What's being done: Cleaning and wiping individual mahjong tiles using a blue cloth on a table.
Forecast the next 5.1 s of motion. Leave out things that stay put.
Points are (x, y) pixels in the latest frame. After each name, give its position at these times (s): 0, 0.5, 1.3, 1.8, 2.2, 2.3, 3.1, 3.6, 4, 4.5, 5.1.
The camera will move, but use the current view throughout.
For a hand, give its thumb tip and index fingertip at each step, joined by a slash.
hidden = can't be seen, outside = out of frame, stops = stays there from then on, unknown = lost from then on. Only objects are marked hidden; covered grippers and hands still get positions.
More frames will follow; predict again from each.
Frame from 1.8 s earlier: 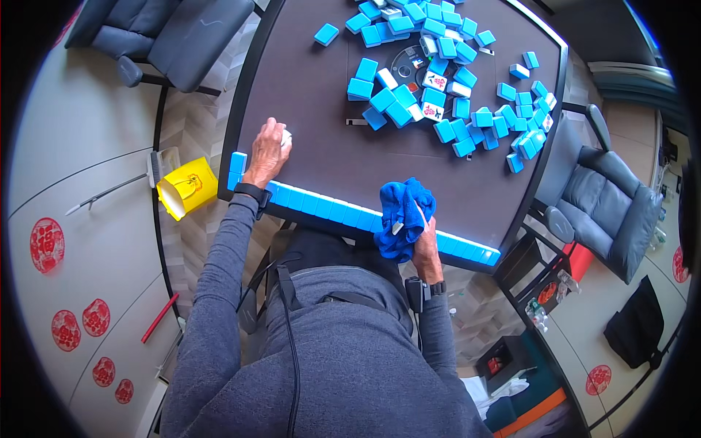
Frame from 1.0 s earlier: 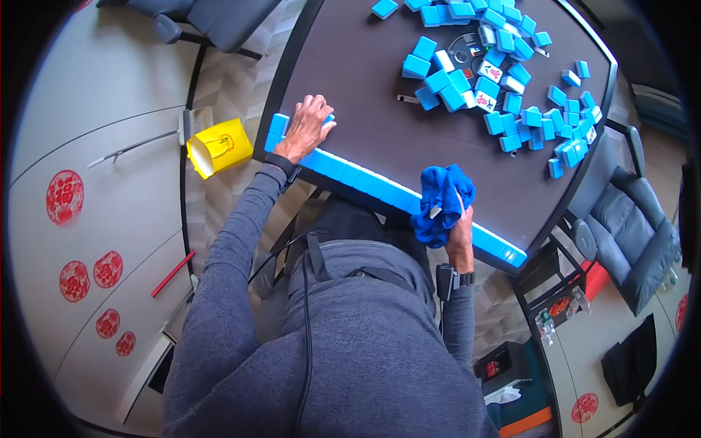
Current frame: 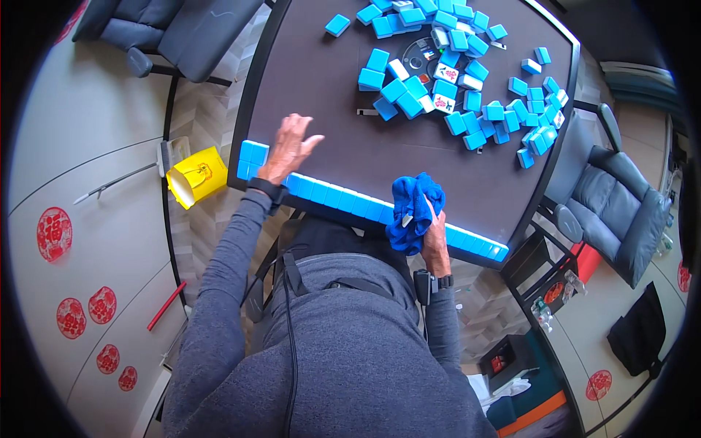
blue cloth: (414, 211) (420, 217) (422, 191) (412, 199) (425, 202) (427, 208) (427, 209) (425, 209) (424, 205) (421, 203) (414, 201)
blue and white mahjong tile: (386, 107) (384, 110) hidden hidden (406, 207) (415, 204) (416, 203) (416, 203) (410, 203) (402, 198) (396, 200)
left hand: (319, 138)/(311, 115) (385, 120)/(373, 102) (397, 221)/(401, 202) (390, 200)/(396, 186) (405, 222)/(410, 193) (411, 220)/(413, 191) (416, 224)/(422, 188) (414, 209)/(422, 176) (408, 212)/(422, 183) (400, 207)/(404, 190) (390, 208)/(396, 195)
right hand: (426, 198)/(414, 194) (433, 204)/(423, 201) (414, 190)/(423, 189) (407, 200)/(421, 197) (425, 192)/(422, 189) (435, 191)/(423, 188) (435, 194)/(426, 186) (433, 197)/(426, 190) (425, 195)/(420, 192) (422, 195)/(418, 193) (410, 200)/(413, 192)

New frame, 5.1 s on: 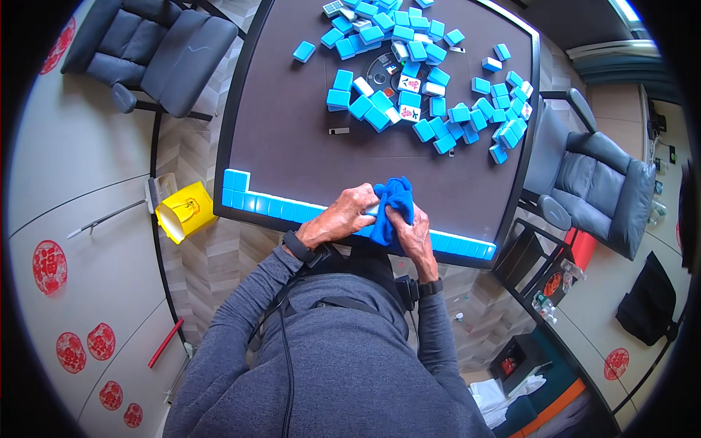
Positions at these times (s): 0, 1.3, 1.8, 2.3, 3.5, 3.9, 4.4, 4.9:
blue and white mahjong tile: (371, 208) (301, 172) (256, 178) (252, 186) stops
blue and white mahjong tile: (360, 106) (360, 106) (360, 106) (360, 106) (354, 127) (375, 178) (375, 203) (389, 210)
blue and white mahjong tile: (377, 118) (377, 118) (377, 118) (377, 118) (378, 127) (388, 149) stops
left hand: (370, 219)/(373, 206) (307, 173)/(304, 159) (261, 180)/(256, 171) (295, 162)/(289, 147) (354, 132)/(346, 110) (376, 184)/(376, 170) (373, 204)/(379, 195) (388, 212)/(397, 201)
right hand: (387, 208)/(390, 201) (386, 202)/(382, 207) (389, 201)/(386, 206) (391, 202)/(388, 209) (394, 207)/(394, 210) (382, 194)/(387, 188) (395, 197)/(393, 203) (407, 195)/(397, 198)

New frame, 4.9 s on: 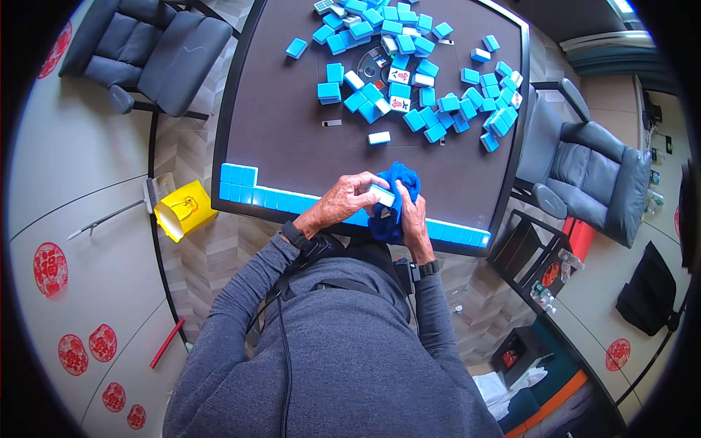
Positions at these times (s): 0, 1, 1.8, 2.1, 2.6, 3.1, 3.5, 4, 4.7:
blue cloth: (395, 201) (387, 195) (380, 195) (377, 195) (370, 198) (379, 192) (372, 196) (373, 204) (371, 203)
blue and white mahjong tile: (381, 196) (370, 188) (361, 199) hidden hidden hidden (352, 180) (296, 164) (272, 176)
left hand: (380, 198)/(389, 188) (374, 196)/(375, 177) (364, 211)/(370, 185) (363, 210)/(369, 186) (362, 207)/(359, 184) (369, 195)/(370, 190) (362, 180)/(363, 178) (300, 166)/(301, 153) (281, 179)/(281, 167)
right hand: (399, 182)/(389, 186) (383, 189)/(384, 187) (375, 196)/(381, 188) (372, 199)/(379, 190) (366, 205)/(375, 192) (374, 194)/(382, 189) (366, 200)/(377, 195) (369, 206)/(380, 200) (367, 204)/(375, 193)

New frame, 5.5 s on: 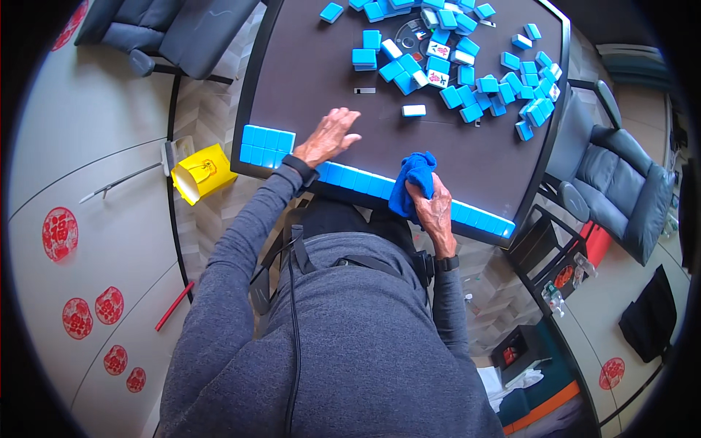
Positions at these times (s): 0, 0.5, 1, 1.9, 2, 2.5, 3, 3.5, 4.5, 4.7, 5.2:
blue cloth: (412, 182) (429, 193) (424, 172) (424, 178) (421, 182) (426, 186) (423, 179) (424, 185) (415, 181) (415, 181) (404, 178)
blue and white mahjong tile: (413, 111) (415, 111) (416, 149) (409, 165) (406, 171) (415, 175) (406, 169) (408, 175) (398, 173) stops
left hand: (357, 139)/(358, 113) (413, 119)/(410, 107) (420, 152)/(410, 153) (410, 165)/(417, 164) (406, 166)/(413, 163) (415, 169)/(420, 171) (412, 167)/(410, 159) (408, 188)/(418, 171) (396, 183)/(397, 168) (398, 187)/(397, 172) (378, 185)/(382, 174)
right hand: (409, 183)/(417, 173) (426, 193)/(434, 185) (419, 172)/(435, 167) (424, 175)/(431, 168) (419, 178)/(425, 170) (427, 175)/(422, 176) (423, 171)/(422, 168) (424, 174)/(422, 171) (414, 178)/(416, 170) (413, 180)/(415, 171) (400, 182)/(411, 168)

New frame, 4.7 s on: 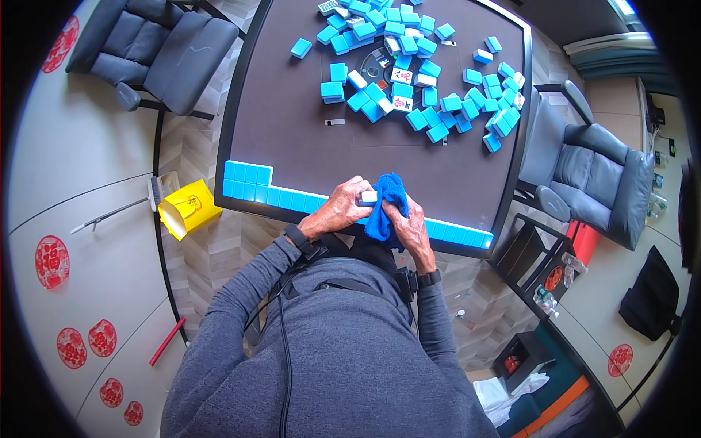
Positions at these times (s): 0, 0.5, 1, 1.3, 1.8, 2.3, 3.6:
blue and white mahjong tile: (368, 197) (366, 198) (364, 200) (366, 195) (365, 198) (306, 166) hidden
left hand: (372, 211)/(370, 197) (354, 211)/(357, 200) (368, 209)/(372, 193) (372, 204)/(372, 186) (371, 213)/(372, 184) (302, 174)/(313, 149) (296, 174)/(296, 155)

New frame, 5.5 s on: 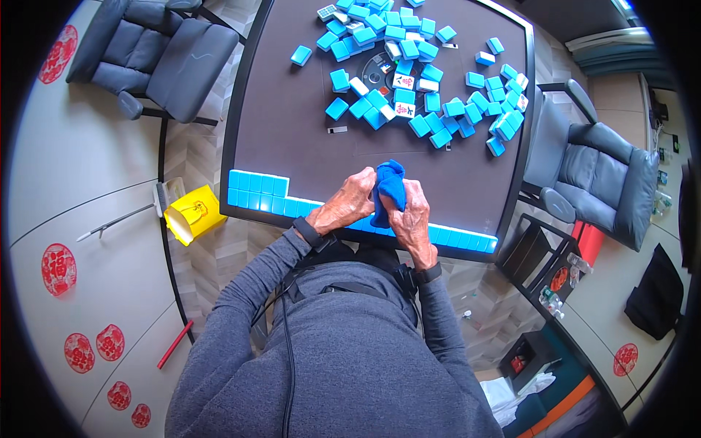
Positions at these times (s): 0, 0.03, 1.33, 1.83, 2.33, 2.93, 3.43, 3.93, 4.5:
blue cloth: (388, 191) (388, 191) (397, 195) (401, 195) (392, 191) (386, 195) (396, 197) (399, 206) (396, 208)
blue and white mahjong tile: hidden hidden (379, 190) (383, 181) (374, 175) (370, 175) (377, 198) (385, 203) (381, 199)
left hand: (375, 195)/(376, 182) (374, 195)/(376, 182) (380, 201)/(390, 169) (383, 189)/(384, 168) (379, 180)/(379, 169) (370, 175)/(378, 171) (379, 190)/(388, 180) (388, 199)/(395, 181) (386, 200)/(388, 187)
right hand: (387, 193)/(397, 184) (386, 193)/(396, 183) (392, 191)/(396, 184) (398, 187)/(397, 186) (387, 188)/(393, 183) (379, 198)/(394, 190) (390, 192)/(394, 185) (406, 188)/(394, 190) (400, 190)/(389, 193)

